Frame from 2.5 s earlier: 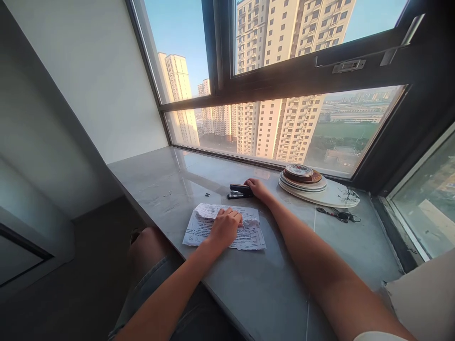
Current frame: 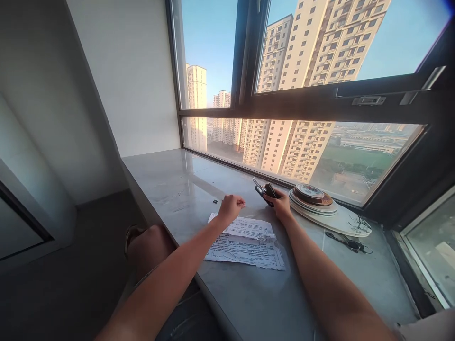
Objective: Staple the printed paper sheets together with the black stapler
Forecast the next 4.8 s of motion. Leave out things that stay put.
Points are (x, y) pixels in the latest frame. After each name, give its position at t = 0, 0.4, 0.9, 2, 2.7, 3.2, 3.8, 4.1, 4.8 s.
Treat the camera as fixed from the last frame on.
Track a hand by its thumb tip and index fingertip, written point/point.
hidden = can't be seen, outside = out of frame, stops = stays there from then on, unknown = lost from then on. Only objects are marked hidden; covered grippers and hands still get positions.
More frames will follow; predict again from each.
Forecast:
black stapler: (266, 191) (266, 191) (248, 192) (232, 205) stops
left hand: (245, 206)/(247, 205) (256, 206)/(255, 201) (216, 202)/(215, 202) (213, 205)/(217, 204) (212, 205)/(217, 208) (217, 207)/(219, 206) (215, 206)/(217, 206) stops
right hand: (263, 194)/(265, 190) (264, 192)/(266, 190) (246, 197)/(247, 194) (232, 211)/(233, 206) stops

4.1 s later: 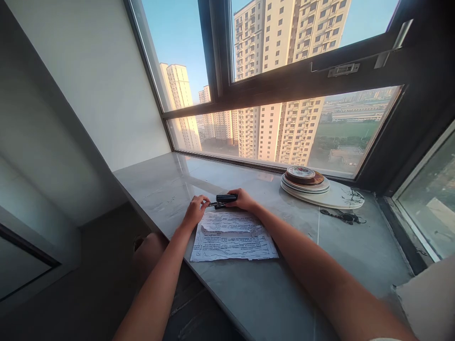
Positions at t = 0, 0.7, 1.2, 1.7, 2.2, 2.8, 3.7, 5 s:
black stapler: (225, 200) (225, 200) (225, 200) (225, 200) (225, 200) (225, 201) (221, 208) (265, 185)
left hand: (208, 202)/(210, 202) (209, 202)/(211, 201) (208, 202)/(212, 201) (209, 206)/(212, 201) (209, 205)/(211, 201) (210, 205)/(213, 202) (217, 211)/(216, 205) (218, 216)/(217, 214)
right hand: (225, 206)/(226, 201) (225, 206)/(227, 202) (226, 207)/(226, 201) (226, 206)/(226, 201) (226, 206)/(227, 201) (226, 206)/(227, 201) (225, 215)/(222, 208) (265, 188)/(266, 183)

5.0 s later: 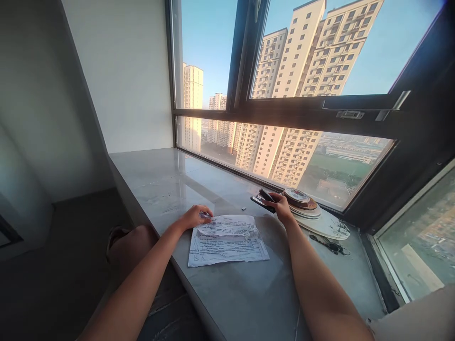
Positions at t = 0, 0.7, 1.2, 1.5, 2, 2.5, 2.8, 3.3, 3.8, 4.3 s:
black stapler: (264, 200) (254, 199) (254, 200) (254, 200) (239, 201) (238, 222) (237, 239) (236, 232) (229, 220) (226, 229)
printed paper sheets: (227, 241) (227, 241) (227, 241) (228, 241) (224, 232) (218, 233) stops
left hand: (214, 220)/(213, 218) (232, 209)/(234, 206) (215, 207)/(216, 202) (223, 234)/(226, 232) (221, 227)/(222, 230) (214, 226)/(219, 229) (213, 228)/(217, 230) (213, 226)/(216, 229) stops
right hand: (264, 202)/(265, 199) (253, 204)/(254, 200) (254, 203)/(254, 200) (253, 202)/(254, 200) (240, 209)/(239, 203) unknown

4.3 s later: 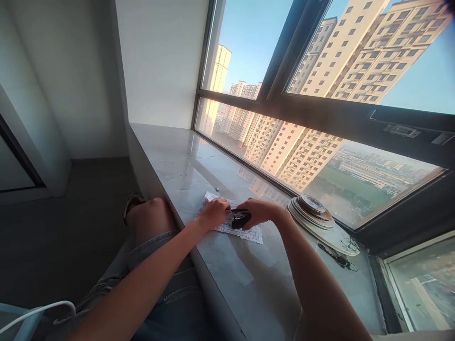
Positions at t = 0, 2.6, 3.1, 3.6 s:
black stapler: (240, 218) (254, 201) stops
printed paper sheets: (232, 220) (151, 237) (182, 211) (203, 192)
left hand: (227, 210)/(228, 213) (155, 213)/(167, 232) unknown
right hand: (246, 229)/(241, 220) (220, 197)/(217, 197) (234, 202)/(226, 196) (251, 200)/(253, 190)

